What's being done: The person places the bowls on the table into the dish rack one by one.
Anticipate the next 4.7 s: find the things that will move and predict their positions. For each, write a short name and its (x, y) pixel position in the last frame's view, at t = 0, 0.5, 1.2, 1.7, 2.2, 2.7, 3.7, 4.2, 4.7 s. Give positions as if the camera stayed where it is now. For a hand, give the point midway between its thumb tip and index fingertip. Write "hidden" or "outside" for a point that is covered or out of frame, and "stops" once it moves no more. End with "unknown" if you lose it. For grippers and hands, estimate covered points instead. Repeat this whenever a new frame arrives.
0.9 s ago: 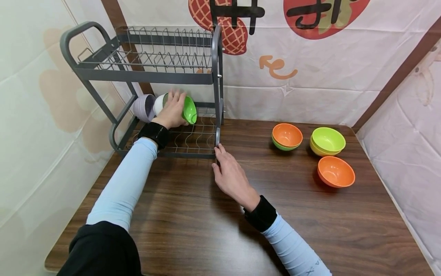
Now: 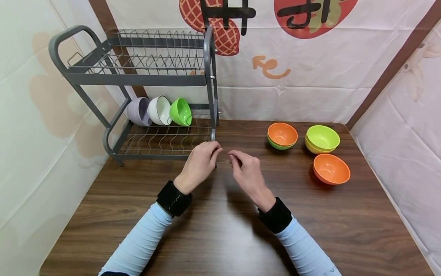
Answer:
small orange bowl: (283, 134) (283, 134) (284, 134) (284, 135) (289, 132) (291, 134) (270, 134) (263, 131) (251, 132)
left hand: (212, 150) (239, 150) (259, 156) (259, 156) (257, 146) (255, 142) (243, 137) (242, 136) (239, 133)
right hand: (221, 155) (256, 143) (269, 148) (270, 145) (275, 142) (277, 144) (259, 145) (254, 144) (242, 145)

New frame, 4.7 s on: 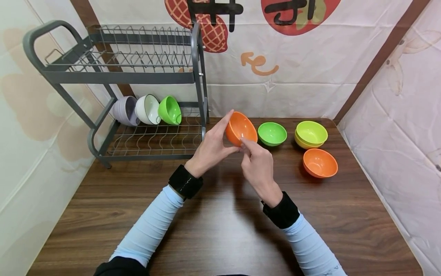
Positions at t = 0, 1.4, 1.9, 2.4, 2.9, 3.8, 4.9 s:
small orange bowl: (241, 130) (178, 122) (185, 116) (191, 112) (191, 111) (194, 110) (190, 111)
left hand: (230, 131) (177, 124) (182, 116) (186, 112) stops
right hand: (233, 142) (195, 150) (194, 149) (193, 150) (193, 150) (193, 151) (200, 149)

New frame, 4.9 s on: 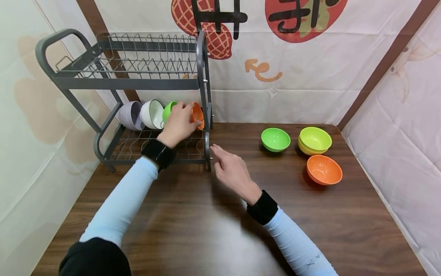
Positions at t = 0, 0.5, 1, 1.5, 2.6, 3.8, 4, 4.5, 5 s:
large orange bowl: (325, 170) (325, 170) (325, 170) (325, 170) (324, 169) (293, 157) (286, 155) (268, 149) (251, 147)
left hand: (189, 116) (200, 144) (209, 150) (253, 156) (270, 163) (256, 153) (253, 152) (245, 148) (237, 144)
right hand: (205, 153) (216, 151) (224, 152) (278, 160) (303, 177) (277, 166) (270, 164) (253, 159) (236, 157)

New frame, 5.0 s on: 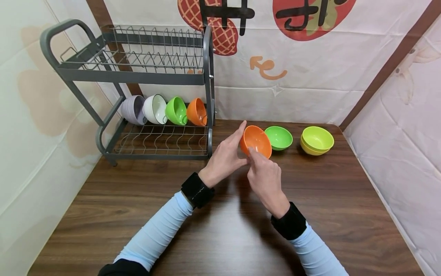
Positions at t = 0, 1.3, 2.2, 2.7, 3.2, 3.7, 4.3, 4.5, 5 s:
large orange bowl: (256, 143) (211, 134) (142, 131) (125, 131) stops
left hand: (240, 141) (203, 136) (137, 131) (118, 131) (117, 133) (114, 134) (114, 132) (128, 126) (192, 153)
right hand: (239, 155) (219, 147) (201, 154) (200, 154) (200, 154) (200, 154) (200, 154) (200, 153) (213, 157)

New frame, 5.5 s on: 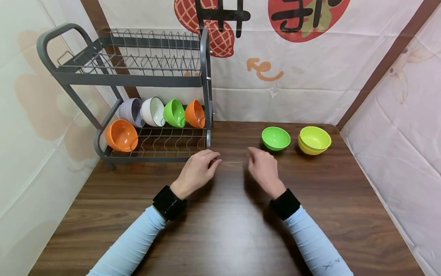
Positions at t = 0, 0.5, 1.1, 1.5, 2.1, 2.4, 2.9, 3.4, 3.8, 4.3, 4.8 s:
larger green bowl: (276, 139) (276, 139) (277, 139) (275, 142) (274, 141) (270, 138) (264, 136) (252, 134) (242, 134) (231, 134) (204, 136)
left hand: (212, 159) (237, 150) (249, 144) (246, 142) (243, 138) (243, 139) (239, 137) (234, 137) (229, 137) (217, 137) (194, 140)
right hand: (238, 152) (266, 150) (267, 153) (266, 155) (265, 157) (261, 154) (255, 152) (244, 151) (234, 153) (223, 152) (214, 151)

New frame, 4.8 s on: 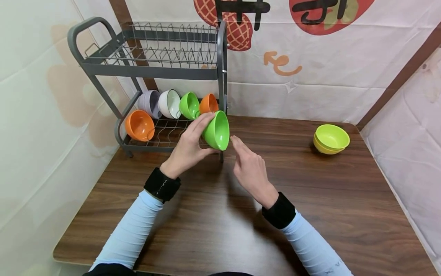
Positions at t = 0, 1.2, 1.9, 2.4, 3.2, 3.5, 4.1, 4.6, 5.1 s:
larger green bowl: (216, 130) (160, 126) stops
left hand: (207, 133) (155, 126) (152, 128) (151, 129) (183, 127) (221, 144) (239, 148) (260, 143) (278, 142)
right hand: (226, 146) (210, 147) (209, 146) (209, 146) (223, 147) (235, 150) (244, 146) (282, 136) (311, 146)

